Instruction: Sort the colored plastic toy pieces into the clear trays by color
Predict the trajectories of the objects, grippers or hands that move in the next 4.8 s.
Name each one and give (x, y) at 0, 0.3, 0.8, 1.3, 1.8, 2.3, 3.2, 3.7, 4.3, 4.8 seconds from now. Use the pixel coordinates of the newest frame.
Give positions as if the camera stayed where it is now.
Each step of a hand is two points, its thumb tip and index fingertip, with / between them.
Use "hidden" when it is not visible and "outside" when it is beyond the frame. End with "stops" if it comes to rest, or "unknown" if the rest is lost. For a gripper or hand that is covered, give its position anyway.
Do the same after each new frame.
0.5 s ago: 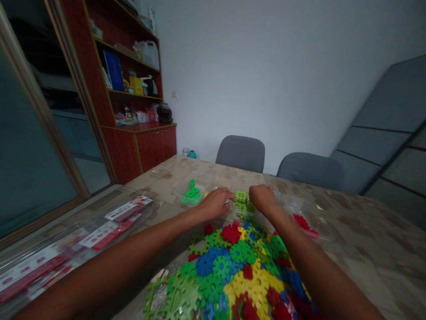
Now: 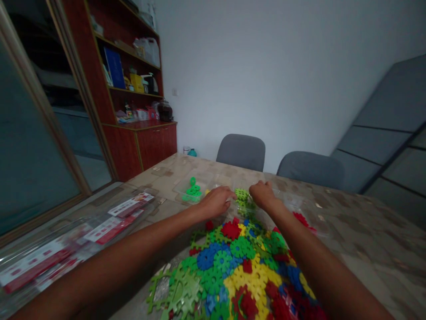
left hand: (227, 202)/(236, 200) (226, 204)/(235, 202) (225, 209)/(234, 208) (224, 213)/(234, 213) (214, 249)/(226, 244) (219, 251)/(233, 243) (193, 308)/(213, 271) outside/(263, 307) outside/(265, 315) outside

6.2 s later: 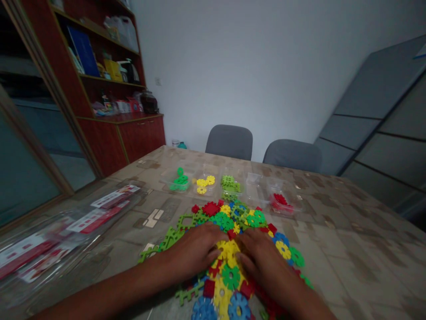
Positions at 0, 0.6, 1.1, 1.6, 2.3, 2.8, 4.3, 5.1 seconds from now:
yellow snowflake disc: hidden hidden (237, 261) (241, 257) (237, 263) (236, 264) (255, 192) (254, 190)
left hand: (218, 252)/(227, 249) (220, 265)/(223, 261) (221, 262)/(219, 250) (215, 259)/(217, 252) (225, 286)/(227, 261) (221, 270)/(222, 256) (259, 184)/(256, 179) (220, 293)/(217, 289)
right hand: (238, 254)/(238, 255) (238, 271)/(231, 243) (238, 270)/(238, 260) (243, 260)/(236, 254) (241, 278)/(235, 258) (243, 279)/(235, 257) (261, 184)/(261, 183) (258, 284)/(247, 275)

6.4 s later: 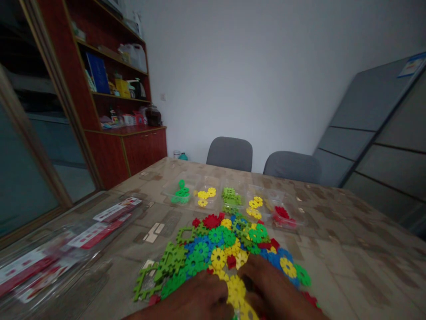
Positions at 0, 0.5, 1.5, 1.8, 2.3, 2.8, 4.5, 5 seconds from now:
green snowflake disc: hidden hidden hidden (225, 317) (217, 303) outside hidden hidden
yellow snowflake disc: hidden hidden (252, 284) (248, 290) (258, 276) (253, 314) (251, 318) outside
left hand: (223, 314)/(220, 312) (220, 313)/(218, 311) (221, 319)/(216, 318) (221, 313)/(227, 309) (216, 301)/(219, 305) outside unknown
right hand: (255, 304)/(242, 290) (255, 303)/(244, 291) (262, 284)/(247, 281) (257, 287)/(241, 282) (262, 276)/(254, 281) (267, 315)/(247, 310) outside/(246, 310) outside/(247, 313)

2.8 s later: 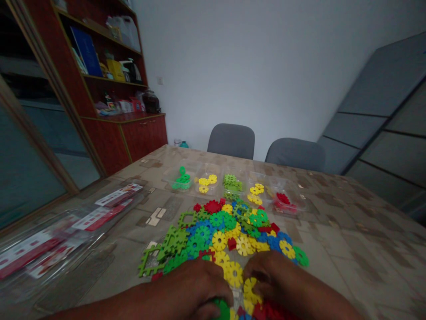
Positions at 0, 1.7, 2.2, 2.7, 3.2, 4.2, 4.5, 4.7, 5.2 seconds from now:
green snowflake disc: (222, 309) hidden hidden (226, 266) (241, 224) hidden hidden hidden hidden
yellow snowflake disc: (252, 290) (250, 293) (253, 298) (257, 256) (265, 229) (256, 191) stops
yellow snowflake disc: hidden (244, 245) (244, 245) (244, 245) (244, 245) (244, 245) (241, 250) (247, 255) (244, 254)
right hand: (265, 291)/(246, 286) (270, 314)/(245, 286) (264, 311)/(246, 289) (253, 258)/(247, 253) (262, 229)/(259, 226) (256, 257)/(248, 257) (248, 261)/(239, 249) (254, 266)/(244, 253) (252, 266)/(242, 243)

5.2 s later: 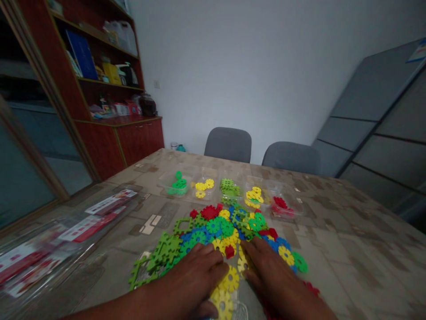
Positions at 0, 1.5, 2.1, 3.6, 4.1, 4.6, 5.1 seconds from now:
yellow snowflake disc: (242, 262) (243, 282) (249, 270) (255, 196) stops
red toothed square frame: hidden hidden hidden (215, 269) (216, 289) (216, 293) (218, 296)
bunch of red plastic pieces: hidden hidden hidden (276, 293) (276, 293) (268, 282) (283, 291)
left hand: outside/(229, 281) (213, 294)/(219, 294) (214, 270)/(215, 281) (210, 295)/(226, 259) (216, 302)/(230, 293) (218, 314)/(226, 296) (216, 307)/(223, 304)
right hand: (251, 274)/(240, 250) (251, 292)/(233, 273) (250, 273)/(242, 272) (285, 278)/(277, 271) (286, 282)/(272, 266) (269, 298)/(258, 263) (300, 312)/(272, 276)

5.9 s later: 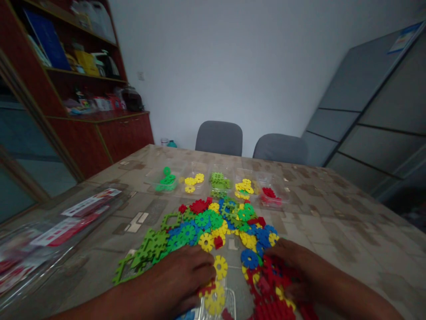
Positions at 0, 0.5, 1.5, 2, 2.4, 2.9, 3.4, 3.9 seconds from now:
bunch of red plastic pieces: (276, 271) (299, 280) (291, 221) (268, 191) stops
left hand: (207, 295)/(223, 289) (207, 303)/(226, 282) (211, 302)/(228, 292) (205, 288)/(222, 273) (169, 243)/(187, 229) (169, 265)/(185, 235) (175, 275)/(181, 248) (176, 236)/(186, 231)
right hand: (293, 292)/(265, 255) (320, 300)/(283, 265) (287, 221)/(283, 211) (273, 180)/(271, 177) (254, 255)/(246, 257) (213, 256)/(207, 261) (214, 224)/(206, 222) (220, 216)/(217, 222)

